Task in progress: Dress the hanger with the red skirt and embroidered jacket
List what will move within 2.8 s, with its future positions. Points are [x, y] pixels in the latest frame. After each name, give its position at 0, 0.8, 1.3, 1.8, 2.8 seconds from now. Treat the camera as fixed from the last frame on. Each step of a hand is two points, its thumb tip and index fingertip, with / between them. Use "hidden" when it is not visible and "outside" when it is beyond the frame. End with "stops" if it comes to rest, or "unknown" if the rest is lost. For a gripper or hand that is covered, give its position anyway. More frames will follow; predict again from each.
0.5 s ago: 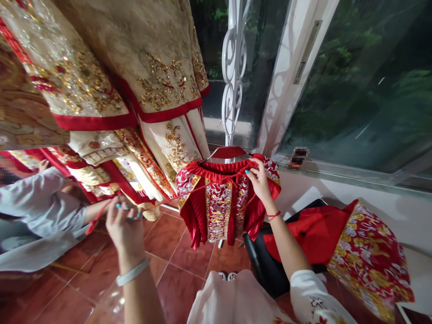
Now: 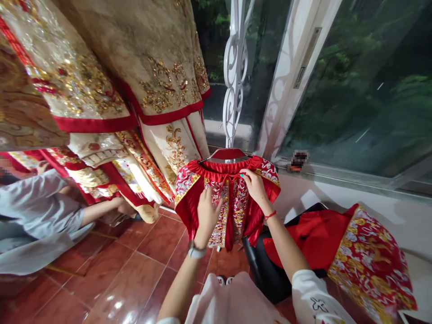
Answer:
left hand: [216, 196]/[214, 190] [216, 190]/[213, 192] [223, 176]/[227, 168] [223, 178]/[231, 173] [214, 178]/[215, 179]
right hand: [243, 175]/[238, 174] [249, 178]/[243, 180] [233, 168]/[231, 175] [226, 178]/[223, 183] [241, 175]/[238, 176]

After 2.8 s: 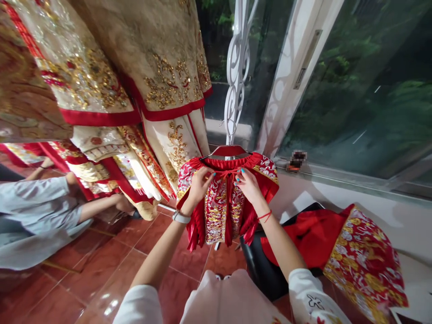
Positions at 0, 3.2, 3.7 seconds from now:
red and gold embroidered jacket: [343, 248] [143, 247] [186, 185]
left hand: [215, 175]/[216, 175] [140, 180]/[139, 175] [179, 145]/[175, 146]
right hand: [241, 171]/[238, 173] [253, 166]/[248, 158] [253, 176]/[249, 168]

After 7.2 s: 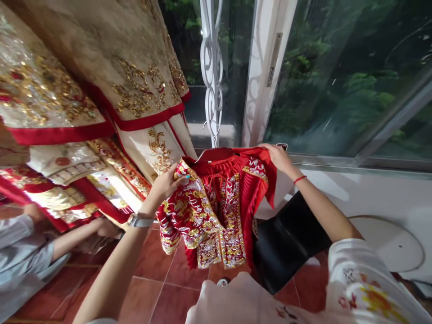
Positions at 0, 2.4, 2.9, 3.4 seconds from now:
red and gold embroidered jacket: [203, 207] [217, 189] [218, 196] [217, 199]
left hand: [186, 175]/[180, 167] [218, 251]/[217, 252] [231, 273]/[231, 268] [234, 275]/[233, 268]

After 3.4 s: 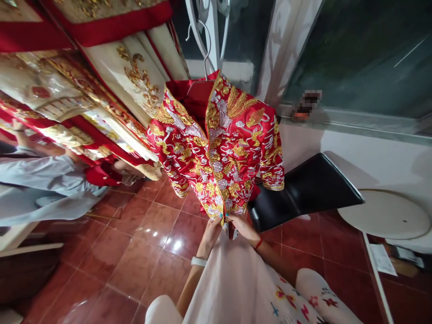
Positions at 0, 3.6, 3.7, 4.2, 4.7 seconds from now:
red and gold embroidered jacket: [216, 153] [214, 144] [214, 145] [206, 138] [217, 139]
left hand: [222, 217]/[224, 212] [184, 155]/[176, 148] [197, 162]/[195, 154] [217, 133]/[216, 117] [168, 131]/[150, 114]
right hand: [224, 213]/[223, 208] [251, 139]/[255, 127] [236, 147]/[235, 136] [216, 124]/[217, 130] [238, 173]/[247, 169]

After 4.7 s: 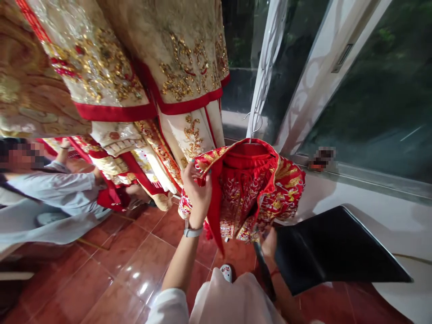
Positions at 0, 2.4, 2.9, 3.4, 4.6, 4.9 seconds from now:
red pleated skirt with embroidered panels: [240, 193] [249, 193] [248, 199] [238, 197] [242, 194] [239, 204]
red and gold embroidered jacket: [250, 189] [370, 257] stops
left hand: [210, 178]/[200, 165] [254, 266]/[256, 256] [246, 202]/[238, 193] unknown
right hand: [261, 221]/[269, 217] [248, 182]/[246, 194] [260, 209]/[256, 207] [315, 231]/[321, 228] [282, 163]/[288, 154] [287, 177]/[287, 177]

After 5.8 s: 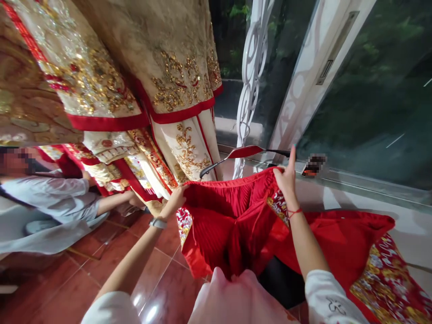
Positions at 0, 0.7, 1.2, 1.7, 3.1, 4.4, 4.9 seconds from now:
red pleated skirt with embroidered panels: [231, 223] [232, 202] [236, 212] [242, 219] [233, 205] [231, 202] [228, 199]
red and metal clothes hanger: [245, 152] [251, 159] [243, 157] [238, 157] [235, 156] stops
left hand: [183, 199]/[192, 187] [172, 185]/[186, 170] [210, 168]/[214, 163] [205, 170]/[211, 167] [203, 171]/[207, 167] [217, 200]/[224, 180] [235, 241]/[233, 226]
right hand: [274, 170]/[280, 152] [290, 173]/[287, 159] [278, 181]/[279, 164] [309, 180]/[307, 177] [274, 191]/[276, 166] [238, 215]/[235, 204] [233, 226]/[231, 227]

